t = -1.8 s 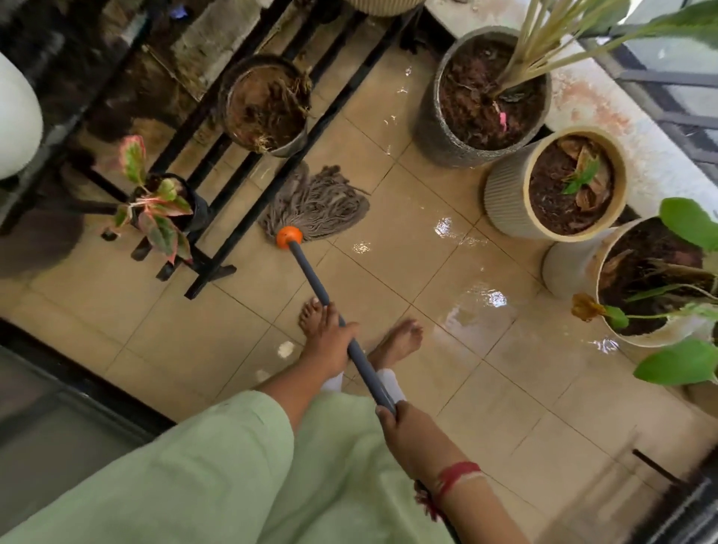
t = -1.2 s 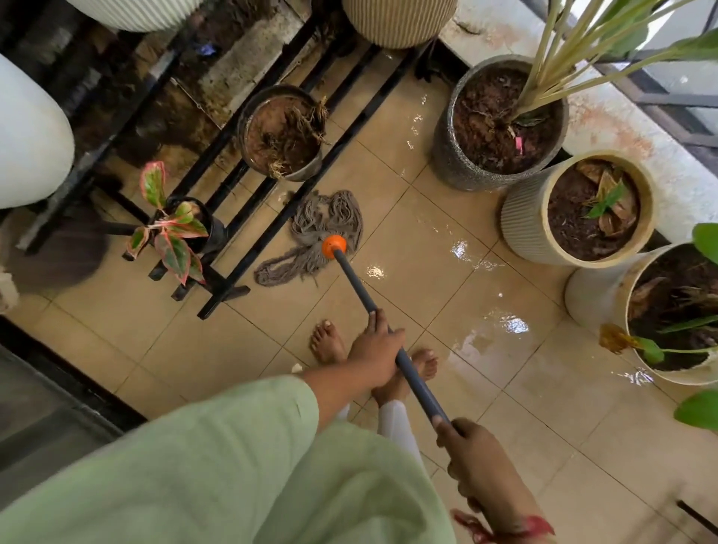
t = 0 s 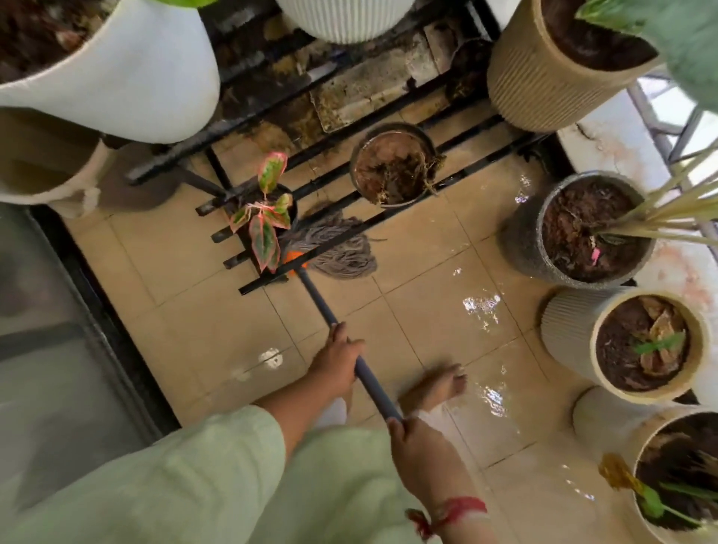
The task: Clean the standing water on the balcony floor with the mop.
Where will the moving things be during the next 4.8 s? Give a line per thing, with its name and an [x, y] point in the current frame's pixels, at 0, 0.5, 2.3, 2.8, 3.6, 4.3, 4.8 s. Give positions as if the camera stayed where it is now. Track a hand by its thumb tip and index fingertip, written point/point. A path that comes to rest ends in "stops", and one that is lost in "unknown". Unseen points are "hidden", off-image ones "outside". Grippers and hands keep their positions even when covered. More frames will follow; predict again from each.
string mop with grey and orange handle: [325, 311] [412, 272] [459, 237] [517, 250] [367, 305] [552, 261] [396, 379]
left hand: [355, 363]/[358, 345] [445, 317]/[451, 306] [480, 276]/[483, 265] [528, 298]/[531, 286] [405, 345]/[404, 339] [552, 313]/[559, 303] [415, 430]/[444, 400]
right hand: [393, 405]/[397, 420] [513, 346]/[525, 365] [549, 322]/[557, 351] [560, 362]/[562, 394] [462, 391]/[475, 423] [603, 377]/[595, 412] [446, 529]/outside

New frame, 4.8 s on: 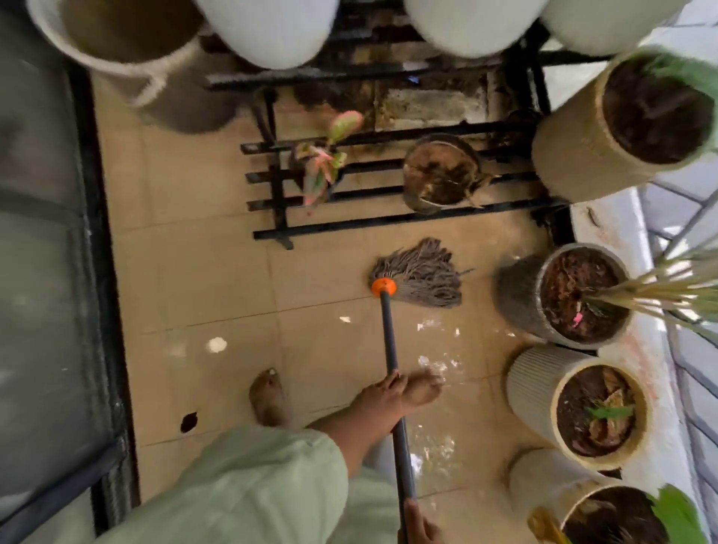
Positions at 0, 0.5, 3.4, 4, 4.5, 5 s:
string mop with grey and orange handle: [390, 350] [158, 356] hidden [191, 255] [283, 356] [302, 410]
left hand: [392, 405]/[425, 387] [204, 406]/[219, 386] unknown
right hand: [399, 503]/[401, 533] [197, 463]/[187, 516] unknown

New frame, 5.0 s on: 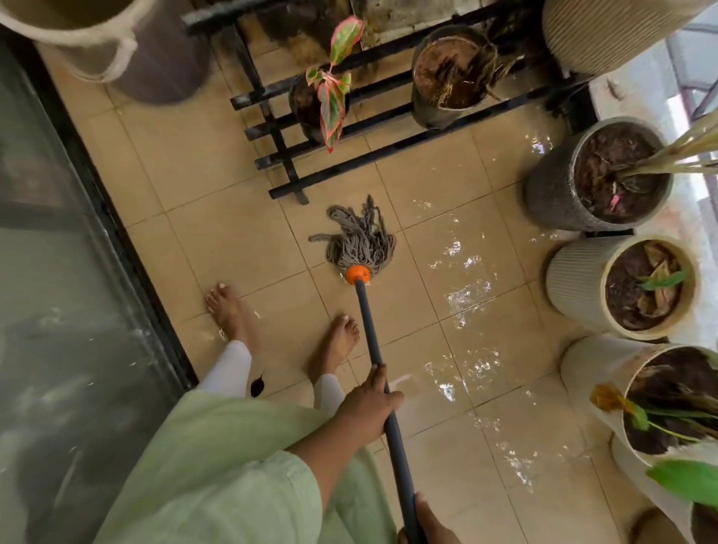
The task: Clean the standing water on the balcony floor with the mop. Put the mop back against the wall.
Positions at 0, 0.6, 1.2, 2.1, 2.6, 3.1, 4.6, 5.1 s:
string mop with grey and orange handle: [372, 343] [222, 349] [144, 371] outside hidden hidden hidden hidden
left hand: [381, 409]/[391, 396] [256, 387]/[267, 363] [240, 409]/[251, 392] [108, 287]/[105, 277] outside unknown
right hand: [392, 503]/[396, 523] [286, 445]/[285, 501] [180, 439]/[199, 440] unknown

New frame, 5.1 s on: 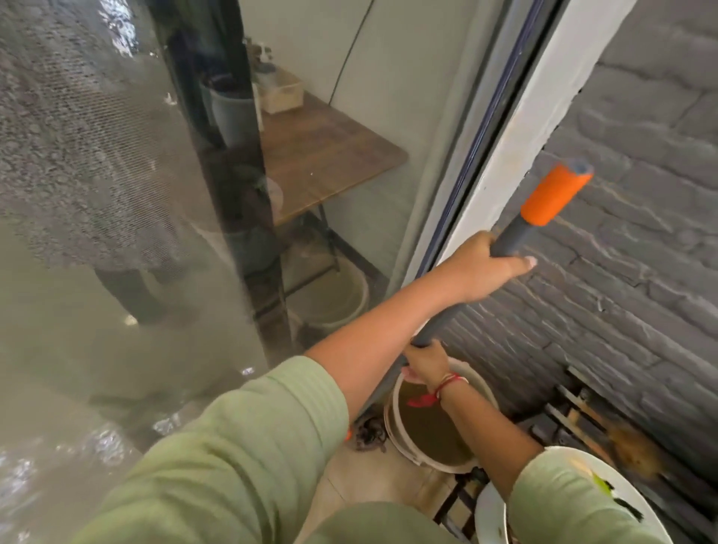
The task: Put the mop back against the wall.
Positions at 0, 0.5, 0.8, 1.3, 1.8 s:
string mop with grey and orange handle: [426, 333] [462, 320] [454, 301] [443, 281] [450, 275]
left hand: [525, 264]/[495, 270] [478, 307]/[460, 284] [450, 322]/[441, 306] [441, 303]/[431, 286] [455, 299]/[447, 285]

